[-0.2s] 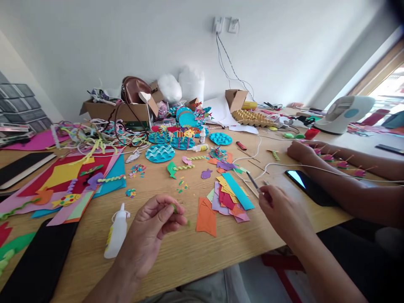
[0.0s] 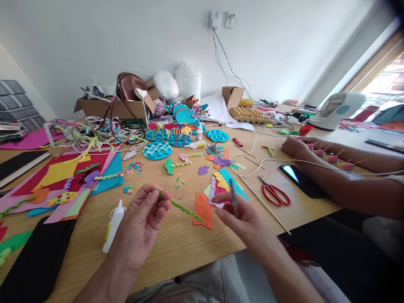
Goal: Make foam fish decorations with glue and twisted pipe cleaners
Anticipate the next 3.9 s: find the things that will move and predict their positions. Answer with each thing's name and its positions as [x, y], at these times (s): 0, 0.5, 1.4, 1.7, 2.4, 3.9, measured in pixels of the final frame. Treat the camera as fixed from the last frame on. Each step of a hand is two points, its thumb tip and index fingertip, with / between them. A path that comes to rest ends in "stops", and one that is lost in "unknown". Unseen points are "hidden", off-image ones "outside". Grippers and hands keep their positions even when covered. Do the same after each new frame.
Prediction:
green pipe cleaner: [181, 208] [169, 203] [172, 225] [166, 235] [174, 234] [161, 248]
gray pen with black tip: [234, 199] [215, 209] [179, 207] [191, 197] [244, 203] [244, 203]
long wooden skewer: [263, 203] [263, 203] [263, 203] [263, 203] [250, 189] [209, 209]
left hand: [162, 193]/[156, 191] [143, 188]/[137, 188] [168, 201]/[167, 195] [167, 198]/[165, 194] [173, 205]/[171, 205] [174, 202]/[177, 207]
right hand: [217, 208]/[216, 205] [194, 217]/[200, 223] [186, 210]/[183, 215] [200, 198]/[197, 202] [254, 192]/[254, 194] [189, 212]/[180, 211]

